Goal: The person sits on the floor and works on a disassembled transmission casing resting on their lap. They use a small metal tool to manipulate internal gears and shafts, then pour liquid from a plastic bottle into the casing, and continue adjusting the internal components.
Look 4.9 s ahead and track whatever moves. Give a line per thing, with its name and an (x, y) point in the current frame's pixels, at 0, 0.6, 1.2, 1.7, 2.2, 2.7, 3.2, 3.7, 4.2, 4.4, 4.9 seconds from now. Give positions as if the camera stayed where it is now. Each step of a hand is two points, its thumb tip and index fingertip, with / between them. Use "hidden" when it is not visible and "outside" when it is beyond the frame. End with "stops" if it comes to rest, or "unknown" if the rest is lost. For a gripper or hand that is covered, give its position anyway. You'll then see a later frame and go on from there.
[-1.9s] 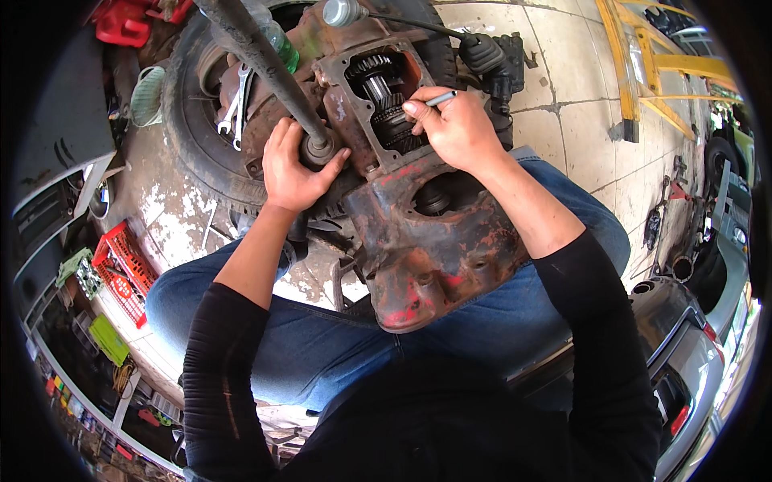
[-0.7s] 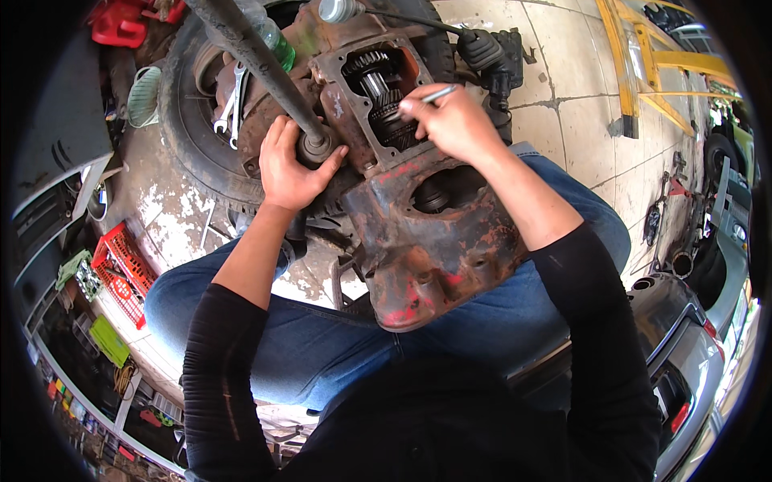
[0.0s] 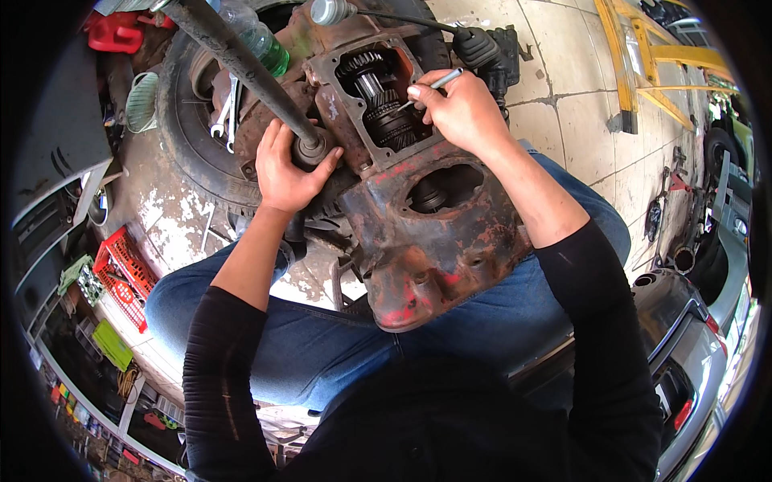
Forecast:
slim gray metal tool: (432, 87) (421, 93) (418, 97) (421, 82) (421, 77) (417, 84) (430, 84) (418, 89) (421, 88) (422, 85) (426, 79)
right hand: (410, 92)/(413, 97) (399, 97)/(411, 98) (394, 101)/(403, 104) (394, 85)/(404, 89) (397, 82)/(405, 85) (389, 97)/(397, 98) (404, 89)/(410, 91) (397, 88)/(404, 93) (399, 88)/(405, 94) (398, 84)/(406, 89) (405, 77)/(408, 85)

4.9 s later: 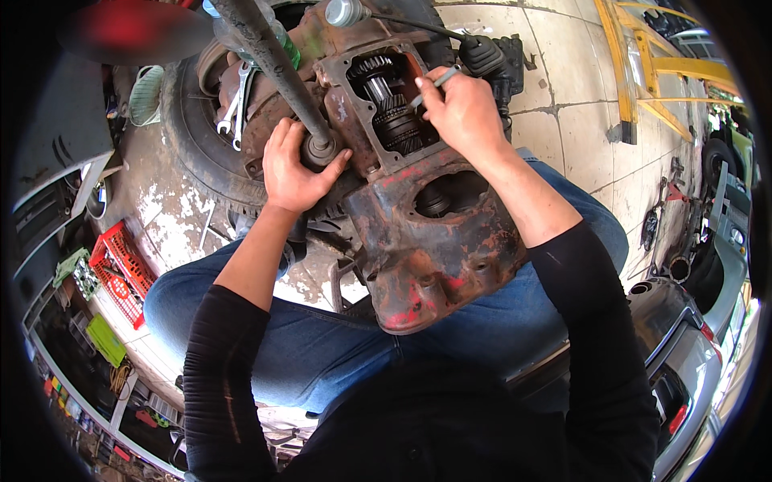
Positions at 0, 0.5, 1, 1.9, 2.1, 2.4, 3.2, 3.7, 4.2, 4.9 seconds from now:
slim gray metal tool: (435, 86) (442, 81) (437, 83) (436, 88) (435, 86) (437, 86) (433, 88) (426, 99) (427, 101) (430, 88)
right hand: (415, 83)/(417, 91) (423, 78)/(428, 87) (419, 82)/(422, 87) (421, 89)/(426, 90) (421, 88)/(421, 90) (425, 86)/(423, 89) (419, 91)/(417, 94) (415, 101)/(411, 103) (415, 96)/(414, 98) (427, 89)/(420, 90)

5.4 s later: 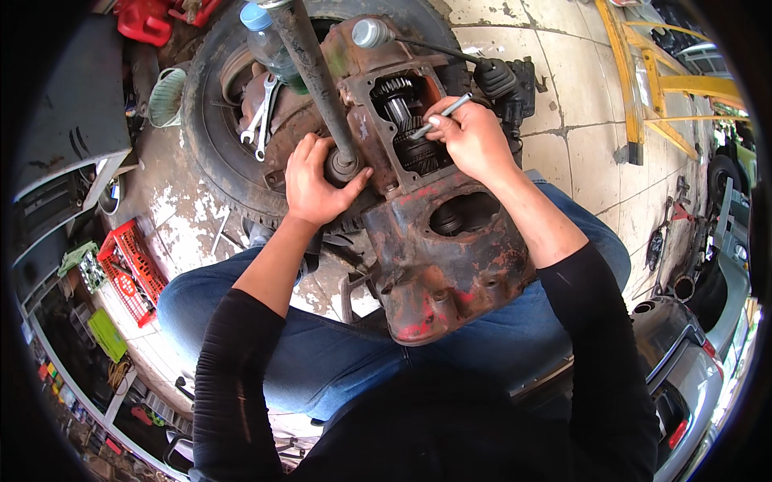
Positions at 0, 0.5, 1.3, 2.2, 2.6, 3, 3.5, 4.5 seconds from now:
slim gray metal tool: (442, 116) (437, 122) (441, 114) (458, 103) (438, 140) (435, 135) (441, 132) (441, 127)
right hand: (435, 111)/(433, 113) (429, 121)/(424, 122) (434, 113)/(428, 113) (442, 108)/(439, 106) (427, 144)/(421, 142) (430, 141)/(424, 137) (433, 142)/(425, 141) (430, 131)/(425, 129)

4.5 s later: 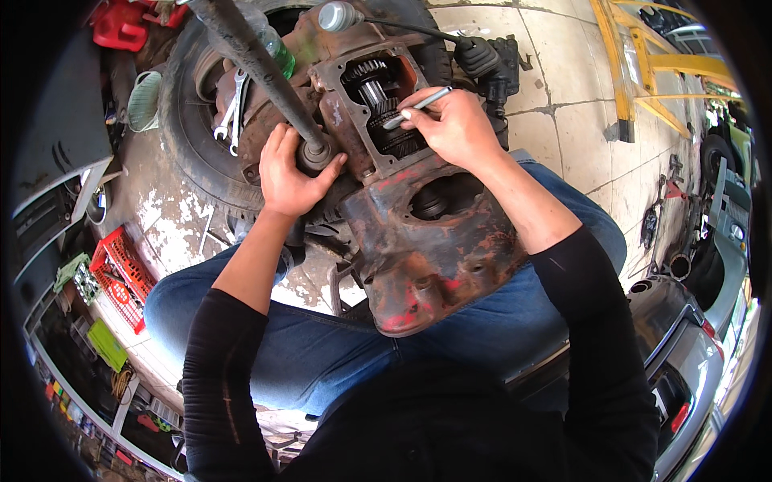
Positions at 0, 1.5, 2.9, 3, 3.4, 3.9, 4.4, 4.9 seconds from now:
slim gray metal tool: (419, 107) (413, 109) (430, 109) (434, 111) (425, 111) (425, 121) stops
right hand: (407, 112)/(402, 110) (404, 116)/(405, 112) (423, 111)/(418, 107) (421, 114)/(415, 110) (421, 118)/(415, 114) (410, 127)/(413, 126) stops

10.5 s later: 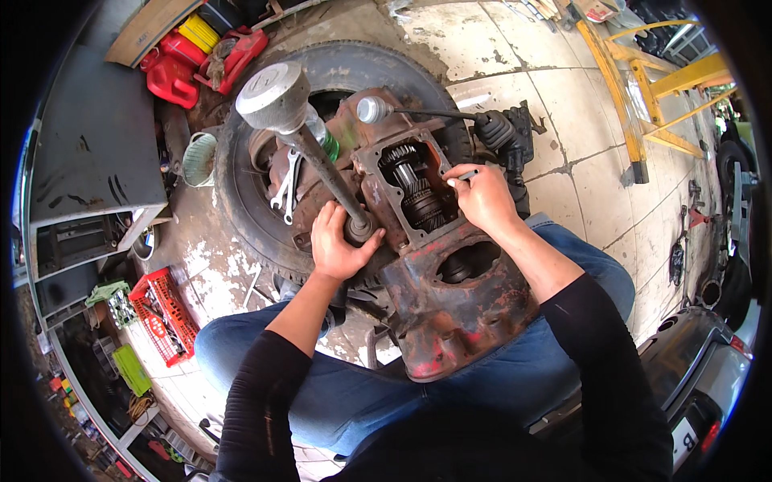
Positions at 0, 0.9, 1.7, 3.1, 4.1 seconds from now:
slim gray metal tool: (463, 177) (462, 176) (449, 181) (555, 149) (544, 113)
clear plastic bottle with blue cap and green liquid: (317, 134) (317, 134) (317, 134) (317, 134) (349, 137)
left hand: (378, 231)/(357, 209) (381, 231)/(358, 209) (381, 229)/(357, 207) (314, 159)/(245, 138) (338, 143)/(378, 137)
right hand: (447, 185)/(446, 184) (442, 183)/(438, 182) (435, 184)/(431, 182) (535, 143)/(531, 137) (542, 108)/(534, 109)

